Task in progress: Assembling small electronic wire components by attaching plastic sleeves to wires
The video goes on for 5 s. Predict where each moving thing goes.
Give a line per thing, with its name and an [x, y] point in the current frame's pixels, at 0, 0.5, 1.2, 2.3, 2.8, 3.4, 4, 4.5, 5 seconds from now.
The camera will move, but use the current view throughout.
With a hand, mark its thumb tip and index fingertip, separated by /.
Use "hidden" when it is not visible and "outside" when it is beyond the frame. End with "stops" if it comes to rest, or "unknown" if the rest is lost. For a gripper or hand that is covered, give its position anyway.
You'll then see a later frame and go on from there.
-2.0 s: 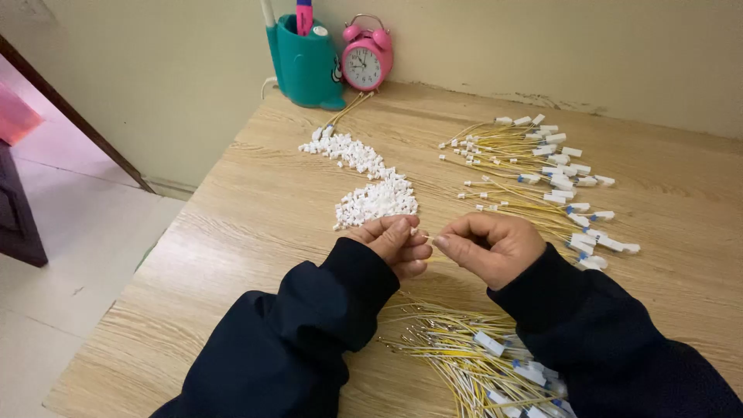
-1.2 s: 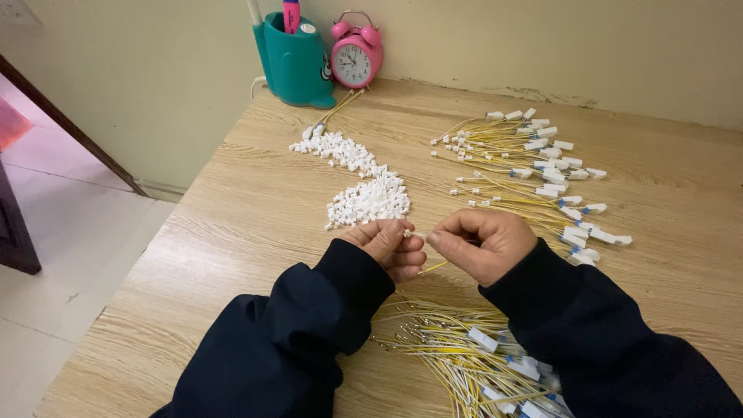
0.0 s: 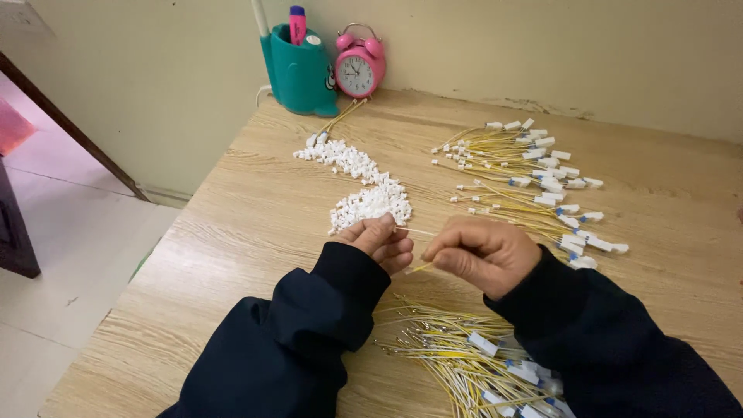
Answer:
yellow and white wire pair with connector: [434, 246] [457, 243] [459, 242] [457, 245] [449, 251] [455, 245] [517, 256] stops
small white plastic sleeve: [394, 226] [408, 241] [410, 240] [411, 241] [410, 244] [413, 243] [472, 240] stops
yellow and white wire pair with connector: [446, 325] [446, 325] [446, 325] [446, 325] [446, 325] [446, 325] [446, 325] [440, 322] [444, 342]
left hand: [392, 218]/[394, 230] [403, 230]/[403, 226] [401, 228]/[404, 225] [405, 231]/[404, 225] [405, 232]/[403, 227] [411, 234]/[406, 228] [418, 244]/[416, 232] [424, 247]/[421, 232] [397, 220]/[401, 209]
right hand: [432, 251]/[426, 257] [429, 244]/[434, 247] [434, 242]/[442, 247] [427, 244]/[431, 248] [418, 250]/[426, 255] [425, 243]/[431, 246] [501, 257]/[500, 244] [472, 342]/[483, 330] [502, 307]/[495, 303]

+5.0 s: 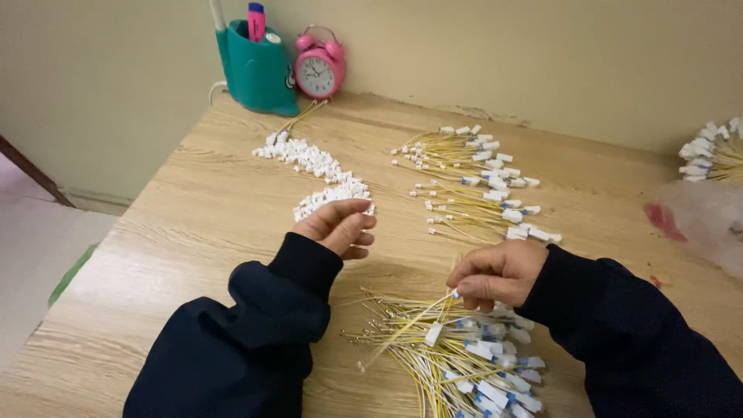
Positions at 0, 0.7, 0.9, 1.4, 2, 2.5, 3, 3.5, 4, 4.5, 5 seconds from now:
yellow and white wire pair with connector: [412, 324] [426, 261] [426, 239] [393, 225] [406, 211] [392, 222] [404, 228] [399, 231] [409, 222] [403, 234] [408, 236]
yellow and white wire pair with connector: [445, 304] [466, 316] stops
left hand: [362, 216]/[365, 206] [410, 284]/[401, 237] [406, 300]/[405, 274] [390, 243]/[380, 204] [351, 208]/[354, 213] [369, 218]/[370, 221] [375, 224]/[369, 216] [373, 224]/[369, 218] [342, 238]/[345, 226] [351, 242]/[349, 239] [364, 231]/[363, 236]
right hand: [460, 293]/[453, 290] [469, 217]/[466, 238] [489, 204]/[480, 217] [451, 203]/[441, 226] [473, 193]/[458, 208] [382, 221]/[378, 217] [399, 225]/[398, 234] [390, 232]/[391, 231] [400, 220]/[401, 223] [390, 232]/[392, 232] [391, 242]/[390, 239]

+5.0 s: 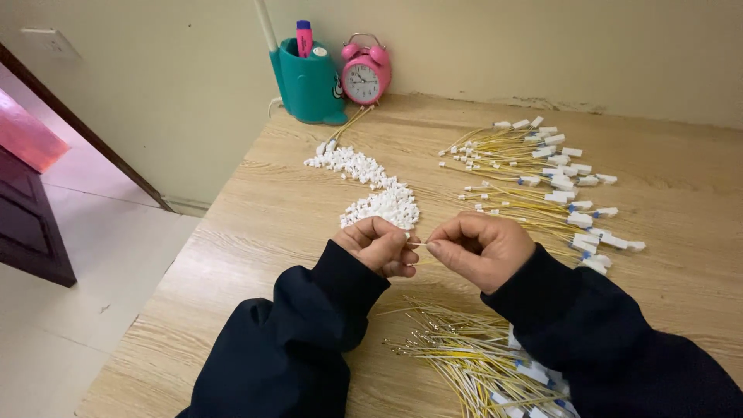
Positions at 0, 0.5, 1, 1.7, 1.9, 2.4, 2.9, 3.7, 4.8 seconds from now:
yellow and white wire pair with connector: [441, 247] [444, 249] [451, 249] [466, 246] [467, 245] [466, 247] [467, 248] [453, 246] [456, 241]
small white plastic sleeve: [407, 236] [410, 237] [413, 240] [415, 242] [415, 243] [416, 245] [420, 247] [410, 244] [413, 243]
left hand: [405, 236]/[405, 242] [406, 240]/[407, 231] [412, 244]/[411, 234] [411, 244]/[412, 233] [415, 246]/[412, 237] [414, 246]/[414, 237] [419, 250]/[419, 239] [409, 242]/[412, 236] [410, 245]/[414, 238]
right hand: [431, 249]/[430, 246] [437, 244]/[437, 246] [440, 243]/[440, 245] [441, 245]/[445, 245] [440, 240]/[446, 242] [437, 242]/[445, 247] [436, 243]/[444, 247] [430, 247]/[430, 242] [440, 243]/[446, 242]

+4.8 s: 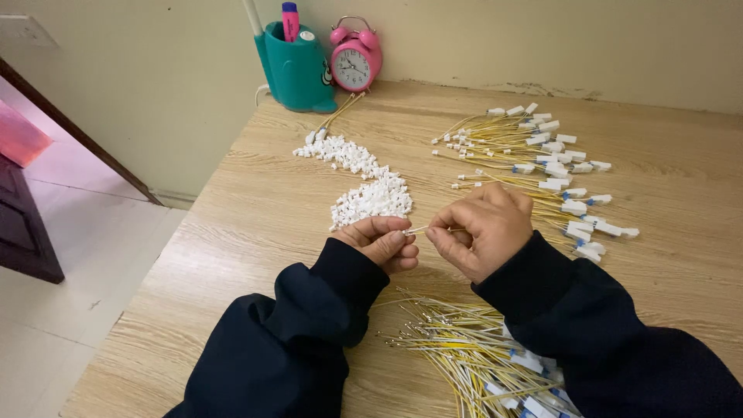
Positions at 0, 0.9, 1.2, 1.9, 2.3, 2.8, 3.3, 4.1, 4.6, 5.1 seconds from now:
yellow and white wire pair with connector: [448, 230] [443, 230] [441, 233] [511, 231] stops
small white plastic sleeve: [405, 232] [408, 232] [412, 236] [475, 217] [475, 217] [475, 217] [475, 217] hidden hidden hidden
yellow and white wire pair with connector: [506, 321] [506, 321] [506, 321] [506, 321] [495, 281] [532, 228] [480, 226] [475, 220] [475, 220] [486, 222]
left hand: [402, 235]/[406, 227] [403, 237]/[406, 228] [406, 237]/[409, 229] [423, 250]/[427, 234] [430, 251]/[434, 239] [423, 234]/[422, 208] [419, 225]/[434, 229] [416, 228]/[419, 226] [413, 227]/[414, 218] [419, 240]/[421, 224]
right hand: [432, 232]/[438, 231] [426, 231]/[433, 231] [422, 235]/[428, 234] [516, 247]/[520, 238] [501, 339]/[507, 310] [612, 197]/[577, 206] [595, 191]/[559, 200] [576, 197]/[541, 195] [579, 192]/[555, 193] [588, 190]/[562, 190]

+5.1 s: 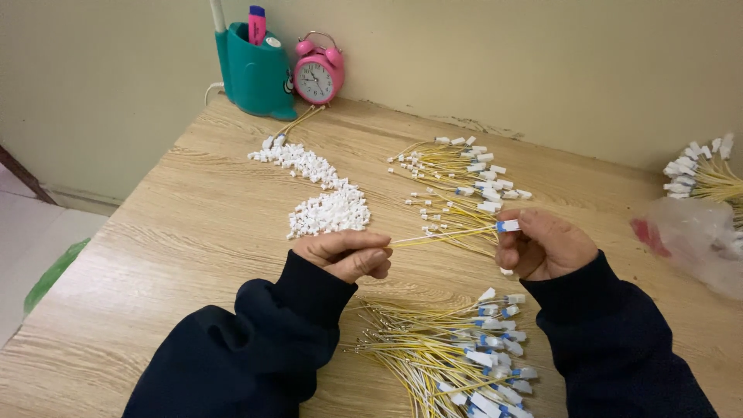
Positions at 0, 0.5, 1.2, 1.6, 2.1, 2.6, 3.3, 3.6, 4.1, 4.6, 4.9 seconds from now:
yellow and white wire pair with connector: [450, 236] [439, 234] [417, 245] [400, 244] [399, 239] [397, 242] [403, 256] [404, 254] [410, 252] stops
left hand: [384, 252]/[385, 237] [375, 242]/[374, 229] [378, 246]/[373, 229] [380, 251]/[377, 232] [347, 245]/[350, 239] [340, 255]/[338, 247] [358, 231]/[361, 229] [359, 231]/[366, 226] [367, 235]/[373, 235] stops
right hand: [522, 215]/[502, 213] [508, 222]/[490, 221] [423, 235]/[423, 213] [398, 233]/[398, 246] [398, 232]/[399, 240] [400, 239]/[398, 244] [398, 252]/[398, 248] [399, 249]/[400, 245] [402, 246]/[400, 241] stops

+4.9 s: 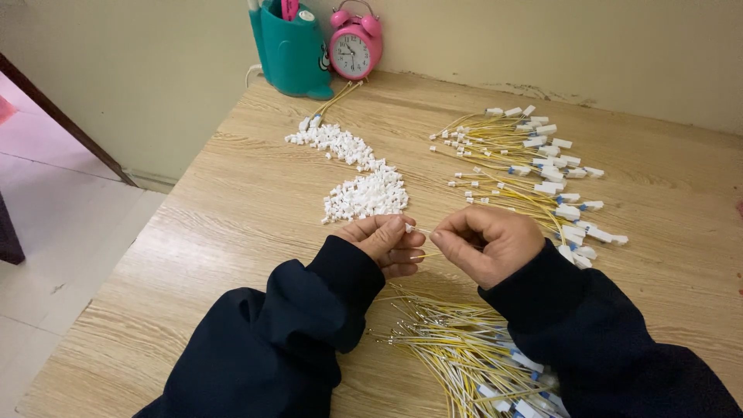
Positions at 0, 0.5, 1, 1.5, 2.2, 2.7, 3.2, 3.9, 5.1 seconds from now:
small white plastic sleeve: [409, 229] [408, 227] [408, 228] [408, 230] [409, 230] [413, 234] [395, 222] [404, 229] [406, 227]
left hand: [400, 219]/[410, 225] [402, 221]/[411, 226] [403, 223]/[409, 227] [404, 223]/[409, 227] [404, 226]/[407, 230] [411, 232]/[412, 233] [390, 218]/[392, 212] [397, 221]/[398, 212] [399, 222]/[396, 215]
right hand: [438, 233]/[438, 235] [437, 235]/[435, 240] [438, 236]/[435, 242] [434, 238]/[431, 241] [430, 237]/[432, 244] [430, 236]/[430, 242] [424, 240]/[422, 241] [431, 227]/[437, 244] [426, 230]/[430, 237]

